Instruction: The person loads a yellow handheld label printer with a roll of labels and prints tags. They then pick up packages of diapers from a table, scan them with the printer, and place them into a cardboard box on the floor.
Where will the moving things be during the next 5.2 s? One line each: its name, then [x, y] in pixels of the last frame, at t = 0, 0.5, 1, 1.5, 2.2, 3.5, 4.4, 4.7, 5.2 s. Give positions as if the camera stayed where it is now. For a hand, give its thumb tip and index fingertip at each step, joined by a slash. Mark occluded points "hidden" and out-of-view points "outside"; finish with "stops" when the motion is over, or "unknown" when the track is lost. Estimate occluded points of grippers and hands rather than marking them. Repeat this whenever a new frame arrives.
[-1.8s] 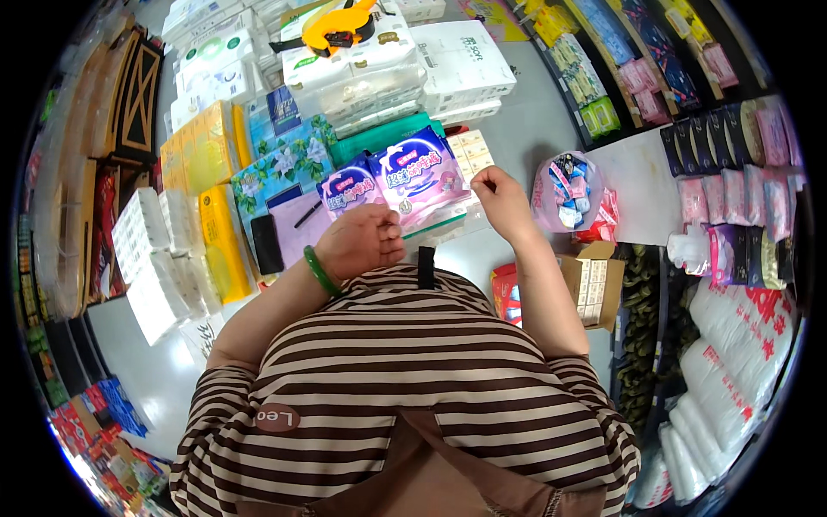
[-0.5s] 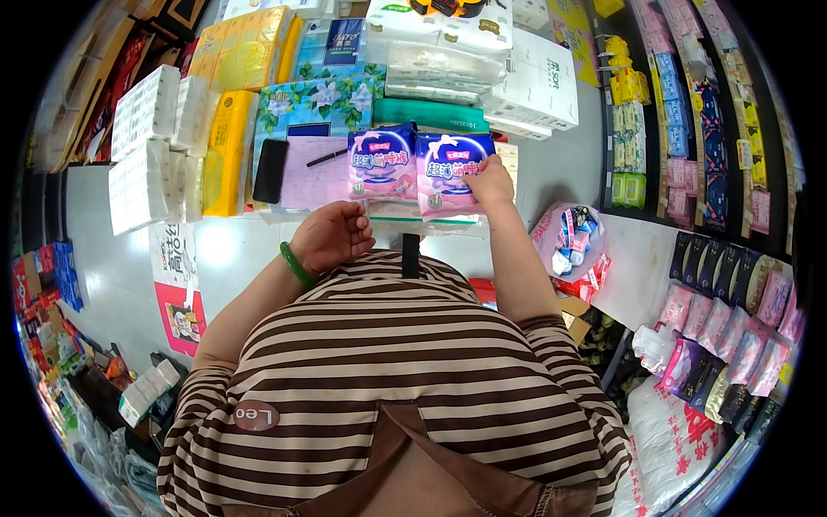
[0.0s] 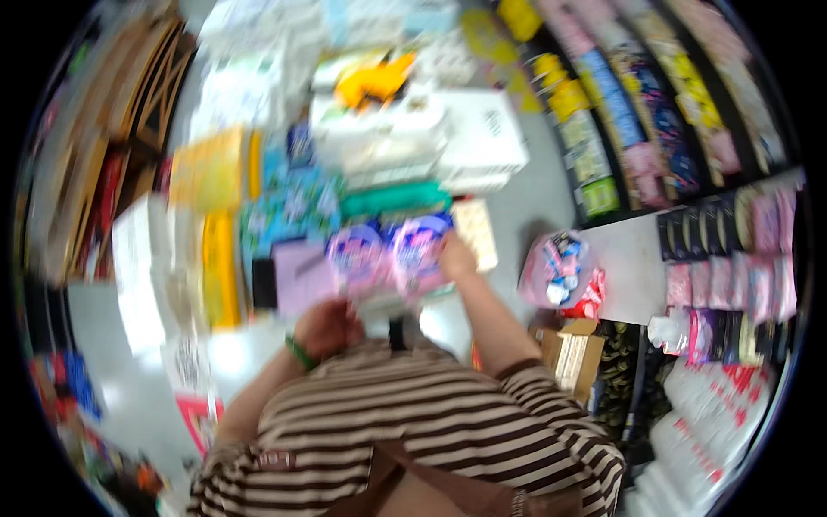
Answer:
yellow handheld label gun: [373, 79] [373, 79] [373, 79] [373, 79] [373, 79] [375, 85] [488, 433] [541, 474] [553, 463]
left hand: [342, 298]/[345, 307] [343, 301]/[339, 305] [325, 340]/[323, 330] [306, 380]/[304, 367] [310, 134]/[311, 114] [345, 100]/[341, 87] [425, 396]/[444, 397] [517, 459]/[476, 489] [552, 504]/[573, 495]
right hand: [437, 244]/[445, 244] [462, 322]/[469, 315] [361, 431]/[360, 430] [358, 444]/[357, 443] [423, 434]/[421, 432] [431, 406]/[432, 407] [532, 414]/[551, 409] [518, 456]/[538, 446] [487, 477]/[503, 459]

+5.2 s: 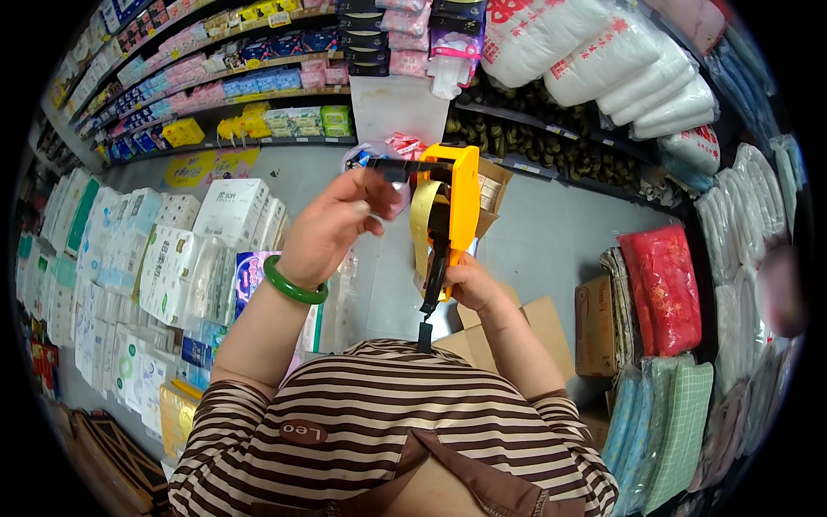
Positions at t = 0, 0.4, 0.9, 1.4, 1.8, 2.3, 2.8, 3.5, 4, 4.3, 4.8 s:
yellow handheld label gun: [448, 207] [436, 216] [422, 214] [411, 215] [404, 216] [396, 220] [389, 225] [387, 220] [407, 198] [400, 208] [406, 211]
left hand: [359, 199]/[387, 176] [402, 220]/[392, 157] [403, 230]/[393, 198] [391, 227]/[397, 208] [373, 236]/[393, 216] [375, 237]/[394, 209] [376, 209]/[372, 196] [378, 224]/[376, 182] [390, 249]/[384, 192] [387, 232]/[383, 205] [384, 240]/[385, 216]
right hand: [447, 282]/[430, 260] [428, 291]/[414, 266] [412, 291]/[395, 268] [404, 297]/[397, 284] [403, 303]/[394, 287] [402, 306]/[392, 292] [403, 313]/[388, 300] [402, 309]/[395, 294] [419, 288]/[401, 271] [403, 287]/[394, 275] [414, 283]/[409, 275]

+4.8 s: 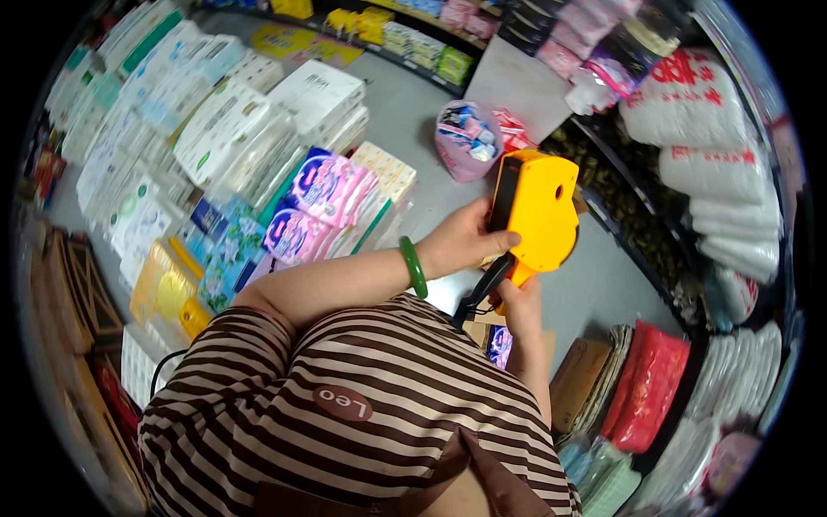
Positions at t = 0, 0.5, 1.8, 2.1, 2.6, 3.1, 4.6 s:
yellow handheld label gun: [534, 213] [456, 220] [549, 417] [559, 435] [576, 436] [590, 442] [583, 437]
left hand: [516, 236]/[518, 208] [426, 232]/[443, 218] [515, 400]/[521, 394] [528, 419]/[535, 410] [548, 433]/[550, 423] [601, 387]/[602, 374] [555, 440]/[551, 435]
right hand: [498, 280]/[497, 270] [446, 288]/[431, 263] [513, 454]/[510, 429] [515, 468]/[513, 440] [526, 462]/[534, 427] [532, 467]/[542, 437] [543, 468]/[552, 431]

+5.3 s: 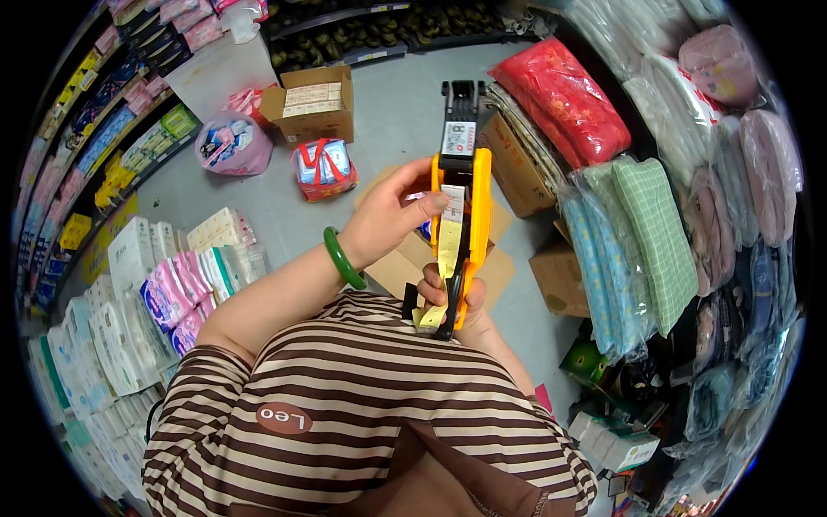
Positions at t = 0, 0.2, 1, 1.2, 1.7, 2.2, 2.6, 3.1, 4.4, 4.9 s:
yellow handheld label gun: [465, 213] [448, 218] [456, 222] [445, 222] [414, 221] [398, 259] [482, 307] [463, 324] [444, 323] [529, 257]
pink and blue diaper pack: [444, 270] [444, 270] [444, 270] [444, 270] [444, 270] [444, 270] [444, 270] [444, 270] [443, 242] [425, 232]
left hand: [444, 198]/[446, 162] [442, 187]/[442, 151] [436, 275]/[444, 177] [448, 253]/[417, 162] [390, 218]/[395, 195] [378, 256]/[391, 261] [383, 297]/[381, 299] [413, 278]/[412, 278] [420, 228]/[421, 228] [411, 246]/[416, 236]
right hand: [479, 300]/[436, 280] [470, 305]/[431, 296] [474, 306]/[436, 295] [470, 309]/[427, 299] [421, 298]/[381, 275] [390, 309]/[374, 295] [455, 330]/[455, 320] [452, 341]/[448, 333] [441, 344]/[436, 334] [506, 285]/[502, 261]

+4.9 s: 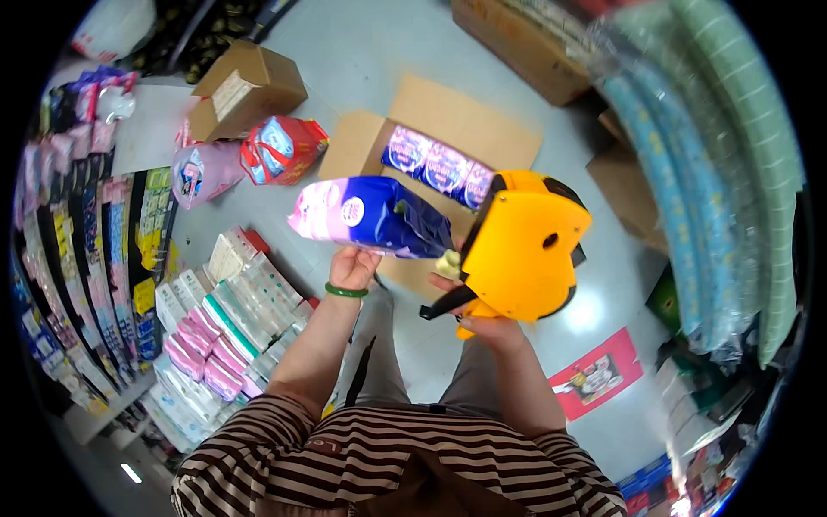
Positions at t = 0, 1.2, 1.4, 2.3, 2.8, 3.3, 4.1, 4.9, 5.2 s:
yellow handheld label gun: [521, 248] [126, 485] [111, 450] [146, 317] [172, 398] [192, 412] [187, 373] [365, 316] [509, 295]
pink and blue diaper pack: [368, 216] [244, 450] [234, 468] [180, 433] [163, 453] [176, 466] [281, 427] [263, 414] [263, 414]
left hand: [352, 246]/[360, 225] [228, 432]/[242, 415] [223, 448]/[230, 434] [205, 432]/[185, 409] [173, 446]/[173, 438] [187, 457]/[189, 454] [290, 426]/[296, 418] [319, 396]/[323, 397] [352, 361]/[355, 362]
right hand: [465, 323]/[460, 273] [197, 509]/[162, 482] [175, 472]/[147, 445] [185, 358]/[184, 350] [203, 421]/[195, 413] [215, 426]/[204, 420] [226, 403]/[220, 392] [359, 354]/[372, 341] [469, 338]/[478, 328]

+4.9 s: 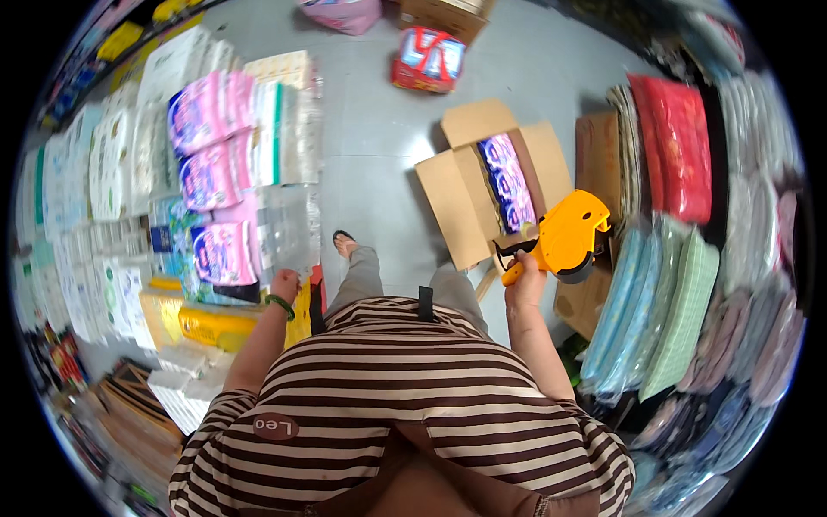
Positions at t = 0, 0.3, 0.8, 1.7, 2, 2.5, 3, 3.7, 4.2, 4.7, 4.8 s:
yellow handheld label gun: [570, 237] [563, 279] [528, 291] [523, 301] [510, 286] [533, 266] [583, 188] [415, 206] [346, 188] [262, 211] [276, 214]
pink and blue diaper pack: [517, 213] [517, 213] [517, 213] [507, 205] [518, 209] [534, 211] [564, 326] [352, 329] [160, 305] [143, 306] [148, 311]
left hand: [293, 271]/[293, 276] [371, 259]/[369, 261] [484, 219]/[481, 223] [490, 216]/[491, 219] [498, 214]/[501, 209] [509, 208]/[511, 207] [532, 284]/[522, 284] [333, 348]/[303, 305] [177, 319]/[152, 300] [174, 311]/[154, 314] [174, 314]/[157, 319]
right hand: [519, 254]/[527, 251] [530, 290]/[533, 288] [501, 291]/[506, 283] [504, 294]/[505, 287] [492, 286]/[496, 281] [512, 285]/[515, 276] [549, 247]/[545, 232] [403, 280]/[396, 253] [370, 260]/[354, 245] [326, 241]/[296, 231] [336, 237]/[305, 225]

